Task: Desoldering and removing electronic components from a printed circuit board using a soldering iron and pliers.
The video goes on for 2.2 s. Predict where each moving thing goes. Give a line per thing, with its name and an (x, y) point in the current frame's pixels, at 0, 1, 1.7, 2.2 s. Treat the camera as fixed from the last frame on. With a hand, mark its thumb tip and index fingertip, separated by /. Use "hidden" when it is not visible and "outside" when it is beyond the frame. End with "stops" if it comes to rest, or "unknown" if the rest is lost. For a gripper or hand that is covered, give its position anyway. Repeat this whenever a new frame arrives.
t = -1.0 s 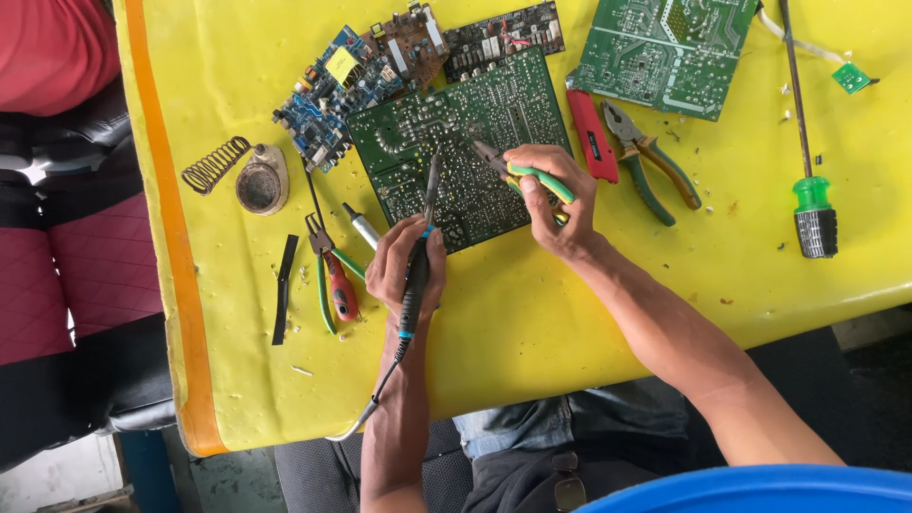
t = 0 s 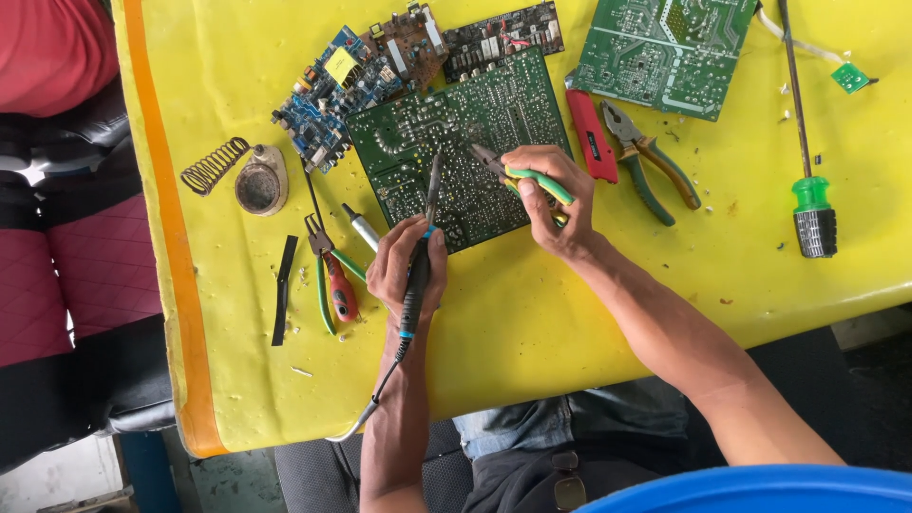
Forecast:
right hand: (528, 183)/(510, 169) (529, 177)/(515, 160) (535, 169)/(523, 150) (533, 173)/(518, 156)

